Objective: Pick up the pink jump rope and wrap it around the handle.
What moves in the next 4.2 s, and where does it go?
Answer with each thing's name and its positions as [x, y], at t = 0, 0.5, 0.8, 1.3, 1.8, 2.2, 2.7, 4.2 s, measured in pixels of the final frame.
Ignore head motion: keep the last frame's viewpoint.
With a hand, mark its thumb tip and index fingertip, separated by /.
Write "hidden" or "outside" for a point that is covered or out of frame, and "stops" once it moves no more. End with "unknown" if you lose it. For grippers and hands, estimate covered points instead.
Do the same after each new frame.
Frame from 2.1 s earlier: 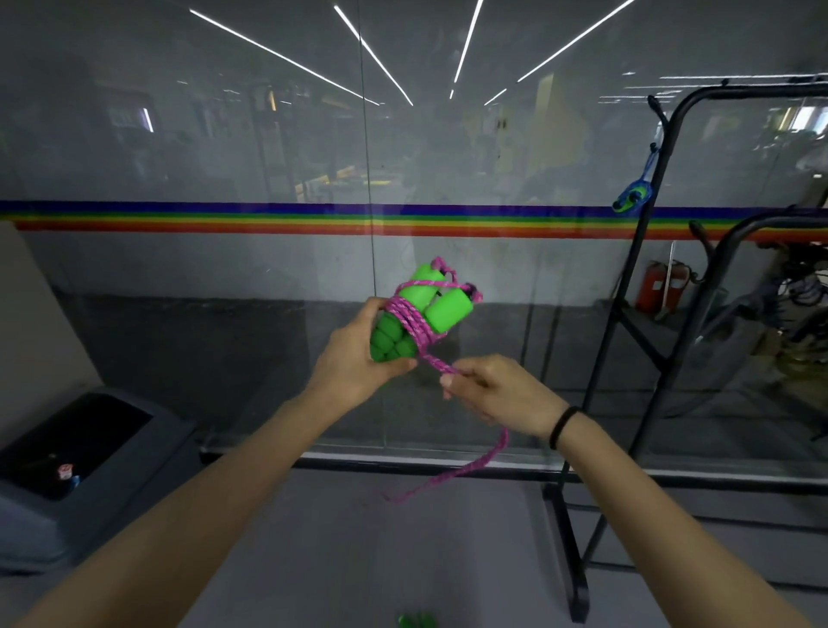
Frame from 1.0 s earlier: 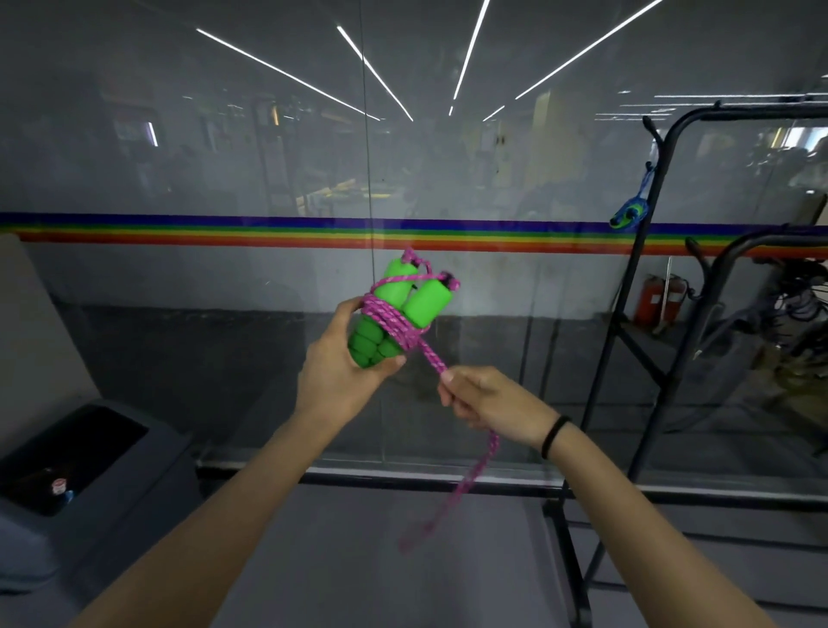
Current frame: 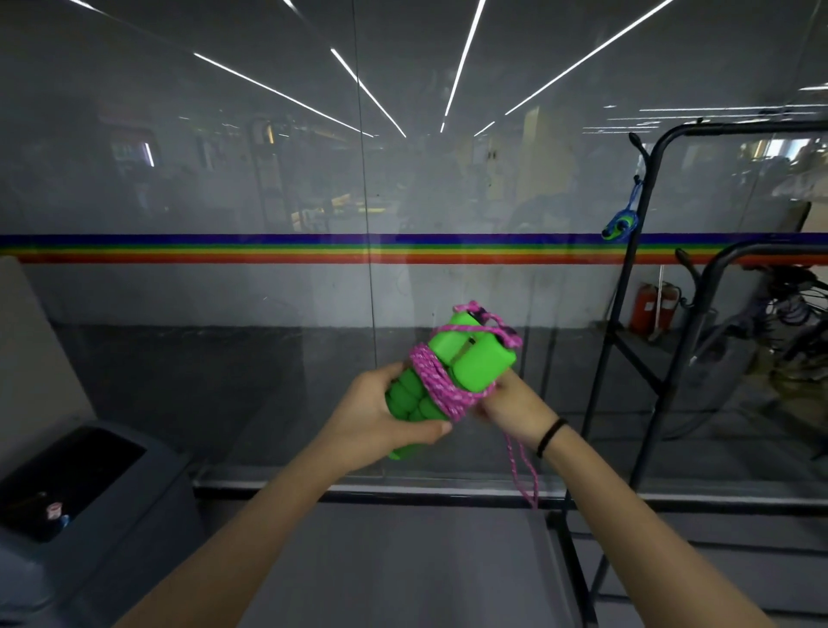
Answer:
pink jump rope with green handles: [442, 382] [437, 376] [464, 439] [495, 467] [454, 366] [453, 352] [463, 363] [440, 371]
left hand: [445, 433]/[438, 394] [440, 416]/[429, 347] [450, 454]/[463, 398] [468, 511]/[481, 471] [476, 396]/[474, 401] [469, 366]/[479, 368] [462, 370]/[490, 376] [451, 396]/[458, 367]
right hand: [461, 382]/[443, 385] [446, 423]/[476, 441] [455, 435]/[458, 430] [480, 409]/[477, 408] [478, 368]/[480, 371] [490, 352]/[499, 362] [509, 345]/[489, 344] [452, 384]/[464, 367]

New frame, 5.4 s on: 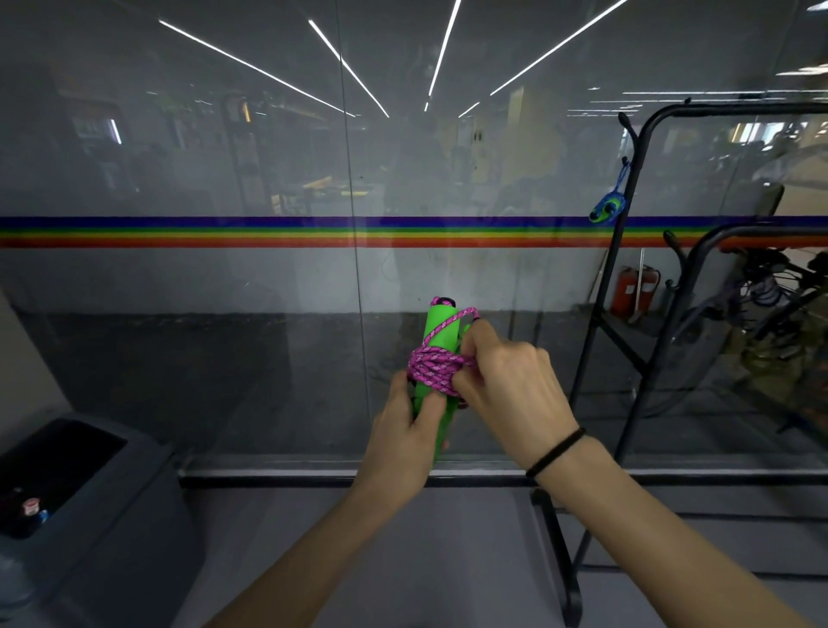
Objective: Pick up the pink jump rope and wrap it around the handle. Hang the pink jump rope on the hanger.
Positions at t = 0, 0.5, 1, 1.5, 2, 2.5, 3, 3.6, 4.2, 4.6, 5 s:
pink jump rope with green handles: [436, 370] [436, 399] [416, 389] [443, 438] [443, 469] [441, 473] [479, 466] [549, 440] [614, 371] [621, 350] [591, 303]
left hand: [442, 380]/[445, 372] [431, 398]/[464, 417] [432, 404]/[452, 400] [489, 491]/[467, 446] [454, 535]/[442, 485] [460, 543]/[450, 468] [497, 517]/[499, 491] [576, 449]/[568, 432] [644, 307]/[641, 298] [643, 279]/[650, 275] [613, 229]/[620, 225]
right hand: [461, 356]/[466, 346] [454, 390]/[457, 379] [491, 330]/[499, 329] [427, 367]/[437, 363] [421, 368]/[429, 369] [406, 375]/[412, 371] [460, 346]/[468, 345] [572, 323]/[579, 324] [633, 275]/[638, 275] [641, 259]/[645, 260] [621, 215]/[622, 216]

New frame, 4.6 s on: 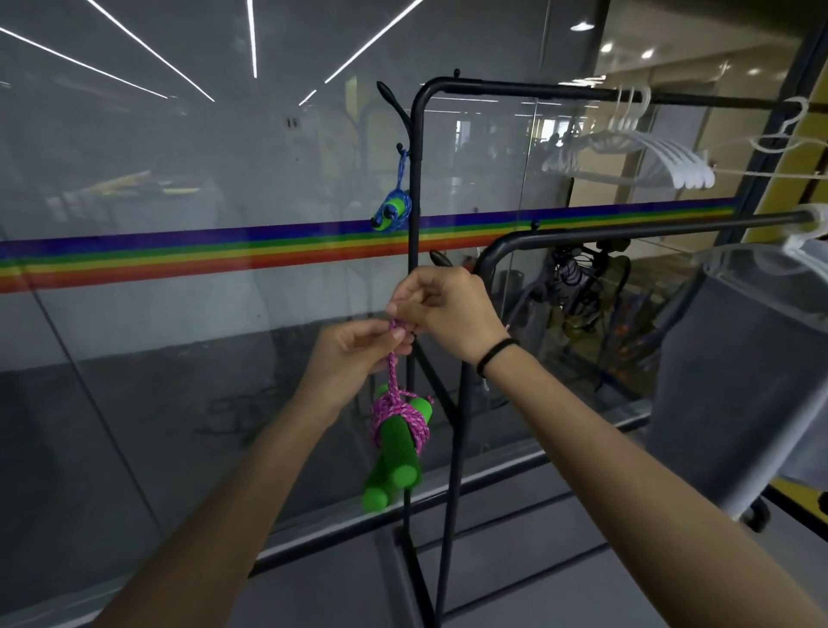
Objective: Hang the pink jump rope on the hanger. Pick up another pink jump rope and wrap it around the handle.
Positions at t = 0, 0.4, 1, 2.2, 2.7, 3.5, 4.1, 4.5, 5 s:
pink jump rope with green handles: [399, 434] [363, 357] [324, 191] [380, 198] [368, 195] stops
left hand: [400, 334]/[408, 326] [364, 251]/[373, 243] [326, 98]/[324, 94] [389, 127]/[395, 124] [333, 181]/[340, 182] outside outside outside outside
right hand: [389, 305]/[396, 304] [366, 230]/[369, 231] [331, 74]/[339, 82] [410, 102]/[409, 105] [343, 165]/[343, 176] outside outside outside outside

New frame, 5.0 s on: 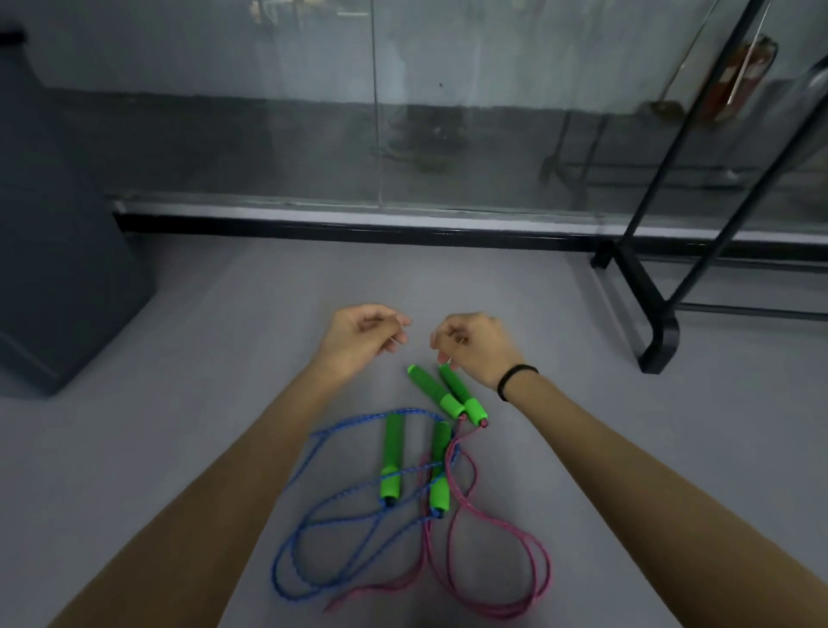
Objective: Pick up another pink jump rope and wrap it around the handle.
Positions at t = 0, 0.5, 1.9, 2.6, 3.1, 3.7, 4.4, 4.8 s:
pink orange-flecked jump rope with green handles: [453, 400] [454, 400] [449, 207] hidden hidden hidden hidden hidden
left hand: [397, 321]/[409, 321] [423, 347]/[431, 350] [480, 139]/[457, 120] unknown
right hand: [439, 338]/[436, 348] [450, 381]/[454, 389] [471, 202]/[495, 186] unknown

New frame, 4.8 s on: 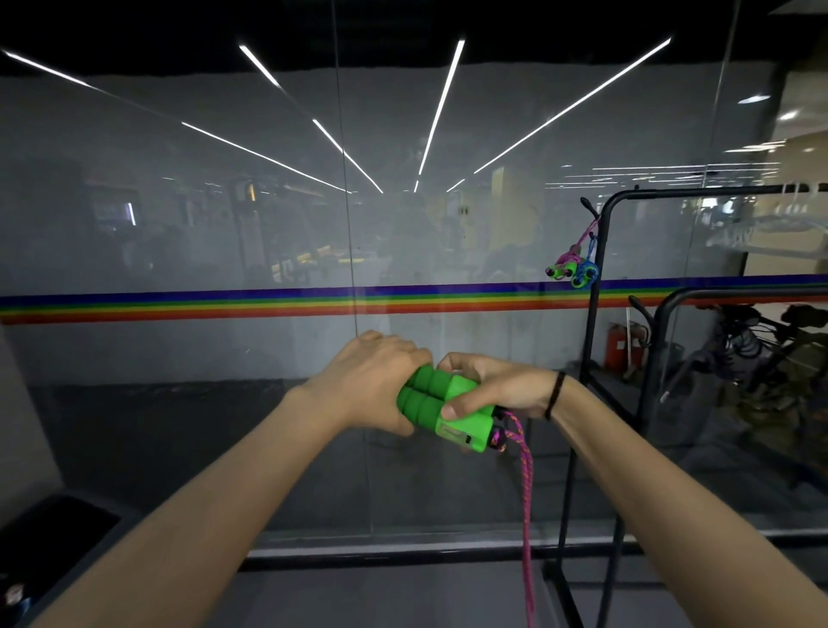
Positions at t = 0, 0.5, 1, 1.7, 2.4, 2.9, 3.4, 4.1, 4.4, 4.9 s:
pink orange-flecked jump rope with green handles: [440, 404] [402, 369] [414, 422] [403, 379] [428, 477] [422, 389] [415, 416] [433, 430] [430, 410] [421, 430]
left hand: [417, 422]/[428, 374] [403, 406]/[398, 389] [418, 443]/[413, 432] [415, 409]/[409, 414] [395, 461]/[411, 462] [430, 423]/[425, 400] [406, 443]/[389, 407] [432, 467]/[448, 430] [434, 432]/[415, 414] [407, 447]/[422, 393]
right hand: [442, 417]/[435, 390] [503, 375]/[473, 406] [408, 432]/[429, 440] [438, 382]/[444, 413] [423, 450]/[432, 449] [435, 397]/[453, 420] [420, 453]/[426, 459] [435, 436]/[444, 444] [440, 421]/[451, 452] [427, 453]/[440, 456]

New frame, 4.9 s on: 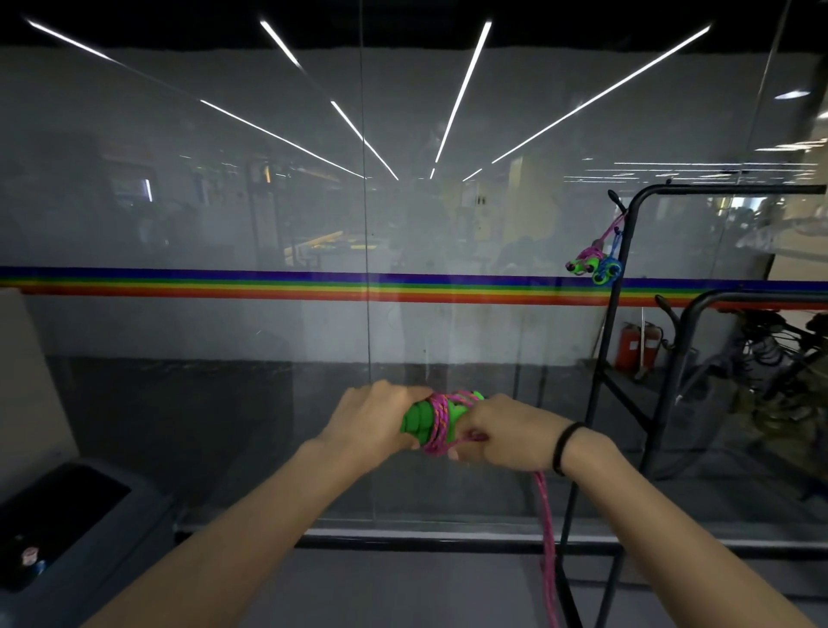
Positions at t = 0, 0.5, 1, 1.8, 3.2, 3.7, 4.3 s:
pink orange-flecked jump rope with green handles: [437, 422] [468, 442] [415, 365] [451, 429] [465, 460] [434, 374] [427, 385]
left hand: [422, 440]/[440, 384] [456, 491]/[472, 428] [430, 394]/[393, 371] [439, 450]/[444, 405] [443, 496]/[461, 453] [444, 416]/[427, 396] [456, 413]/[418, 383]
right hand: [443, 447]/[456, 450] [479, 450]/[476, 424] [438, 399]/[454, 429] [471, 387]/[472, 401] [454, 425]/[451, 422] [470, 411]/[474, 438] [458, 381]/[460, 382]

